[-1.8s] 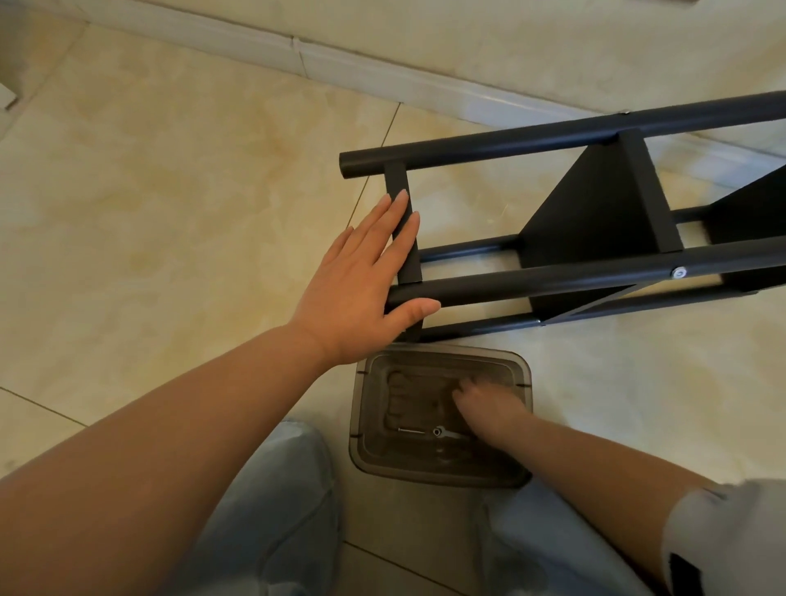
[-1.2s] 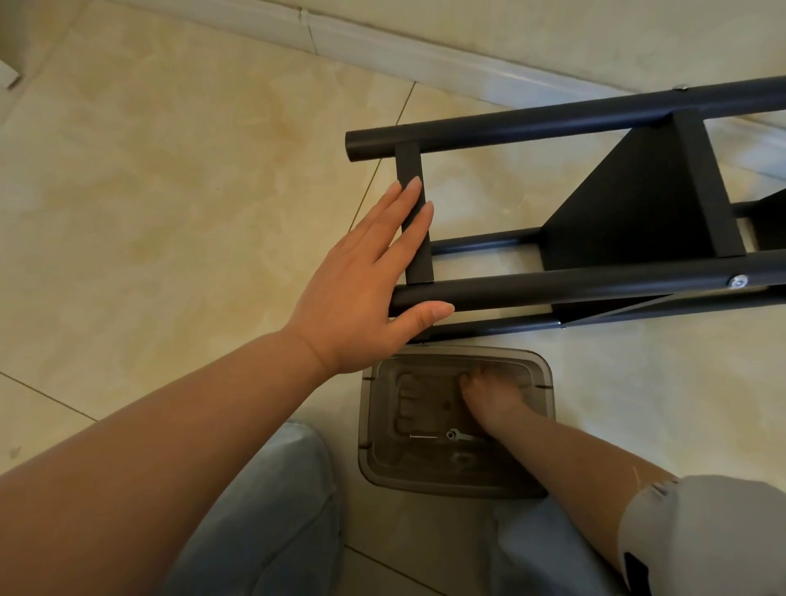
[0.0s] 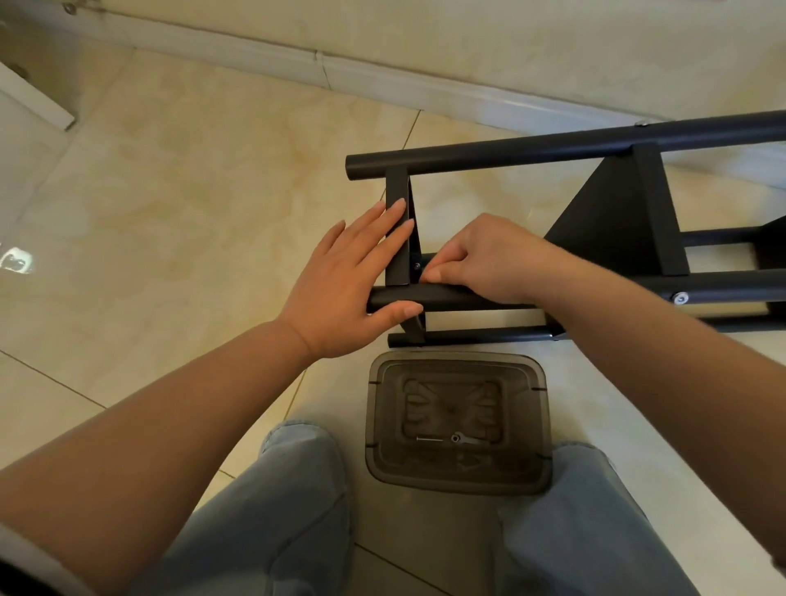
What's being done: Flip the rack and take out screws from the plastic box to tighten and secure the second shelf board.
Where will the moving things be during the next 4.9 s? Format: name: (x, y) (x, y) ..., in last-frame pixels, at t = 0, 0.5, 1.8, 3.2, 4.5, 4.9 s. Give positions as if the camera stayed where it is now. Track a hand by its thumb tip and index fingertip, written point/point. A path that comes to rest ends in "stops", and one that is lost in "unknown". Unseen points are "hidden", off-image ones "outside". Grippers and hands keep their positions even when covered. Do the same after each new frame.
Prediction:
black metal shelf rack: (614, 231) (612, 249) (615, 247) stops
small metal nut: (419, 267) (407, 281) hidden hidden hidden hidden
left hand: (425, 294)/(410, 216) (406, 302)/(400, 223) stops
right hand: (422, 266)/(411, 274) (409, 284)/(399, 284) (390, 287)/(386, 299) stops

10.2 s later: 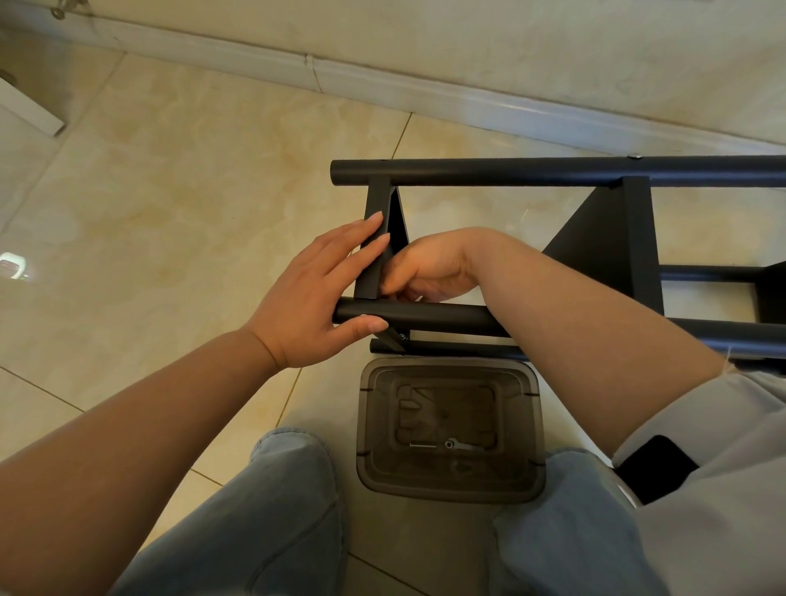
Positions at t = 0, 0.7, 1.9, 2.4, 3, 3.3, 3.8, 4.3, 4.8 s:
black metal shelf rack: (608, 253) (609, 253) (609, 254) (607, 261) (598, 265) (601, 262) (571, 226) (552, 226) (556, 214)
left hand: (394, 309)/(387, 233) (393, 310)/(385, 231) (394, 307)/(386, 230) (396, 319)/(385, 220) (377, 308)/(358, 310) (376, 306)/(357, 309) (365, 286)/(353, 266) (356, 216)/(344, 159) (384, 263)/(378, 220)
right hand: (377, 296)/(362, 306) (375, 297)/(361, 306) (376, 298)/(364, 306) (417, 220)/(412, 227) (581, 185)/(567, 169) (579, 177)/(566, 165) (575, 145)/(556, 116) (557, 231)/(544, 202) (546, 287)/(534, 271)

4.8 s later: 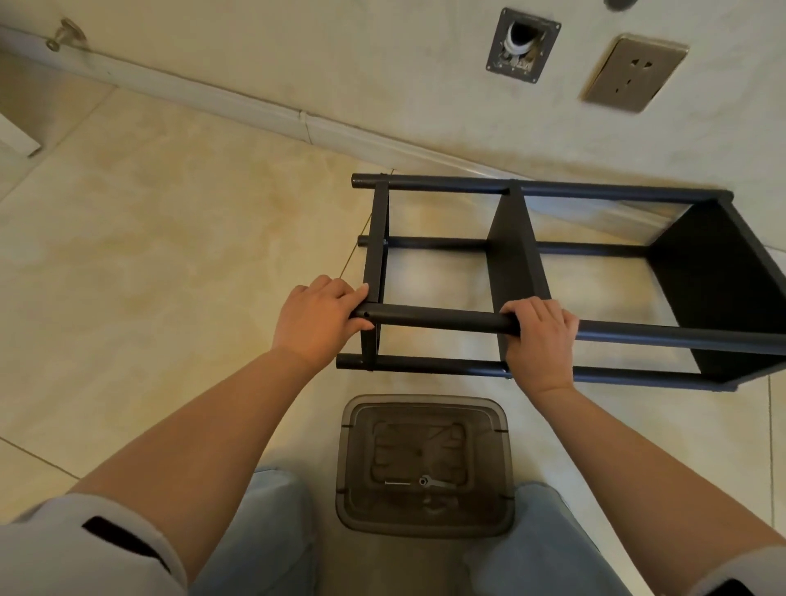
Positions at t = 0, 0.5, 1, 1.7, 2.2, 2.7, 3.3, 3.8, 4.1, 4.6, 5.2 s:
black metal shelf rack: (522, 273) (514, 280) (517, 294) (518, 308) (510, 308) stops
silver screw: (397, 483) (397, 483) (397, 483) (397, 483) (397, 472) (398, 461) (397, 384) (385, 387) (385, 389) (385, 385) (385, 382)
left hand: (374, 307)/(369, 268) (368, 345)/(363, 309) (377, 367)/(372, 329) (386, 368)/(389, 323) stops
right hand: (513, 334)/(504, 320) (504, 361)/(496, 346) (518, 369)/(508, 356) (430, 448)/(424, 432) (393, 473)/(392, 457) (389, 468)/(389, 459) (396, 399)/(384, 384) (380, 404)/(370, 395) (381, 408)/(371, 399) (377, 396)/(370, 389) (378, 393)/(372, 388)

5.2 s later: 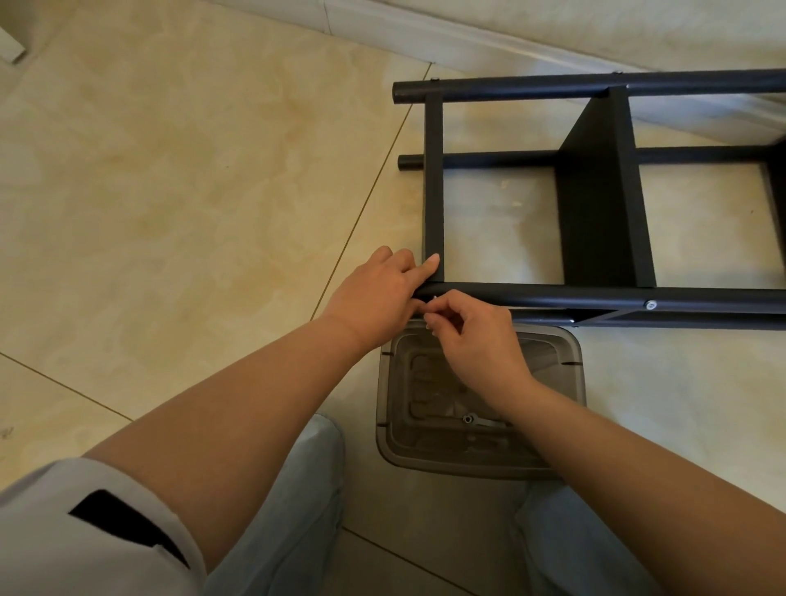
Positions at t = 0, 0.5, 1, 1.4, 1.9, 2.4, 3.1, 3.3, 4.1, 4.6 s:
black metal shelf rack: (605, 199) (605, 198) (605, 199) (607, 198) (606, 199) (606, 198) (604, 202) (598, 214) stops
silver screw: (435, 299) hidden hidden hidden (433, 299) (434, 298) (430, 300) (421, 309) hidden hidden
left hand: (428, 283)/(439, 230) (425, 283)/(437, 233) (425, 284)/(438, 234) (425, 284)/(439, 233) (427, 284)/(439, 233) (429, 285)/(437, 232) (434, 297)/(434, 240) (421, 300)/(424, 252) stops
right hand: (426, 311)/(417, 306) (426, 302)/(419, 301) (429, 296)/(422, 295) (426, 295)/(422, 293) (423, 292)/(442, 256) (427, 292)/(450, 282) (424, 291)/(446, 282) (431, 302)/(443, 282) (460, 402)/(455, 398) (469, 399)/(461, 390)

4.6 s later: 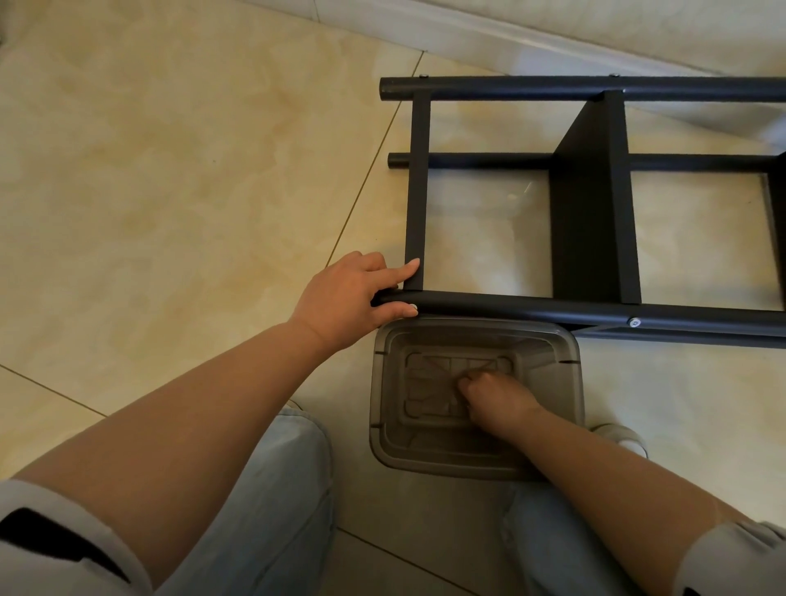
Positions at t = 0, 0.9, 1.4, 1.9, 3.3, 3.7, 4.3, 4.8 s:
black metal shelf rack: (594, 206) (599, 206) (607, 204) (591, 222) (576, 224) stops
left hand: (413, 299)/(418, 247) (418, 299)/(418, 240) (421, 289)/(418, 220) (402, 301)/(404, 232) (396, 310)/(395, 243) stops
right hand: (465, 396)/(457, 387) (440, 329)/(425, 321) (462, 281)/(436, 277) (439, 300)/(416, 300) (394, 293)/(386, 299) (394, 296)/(385, 301) (391, 295)/(390, 308) (394, 294)/(393, 308)

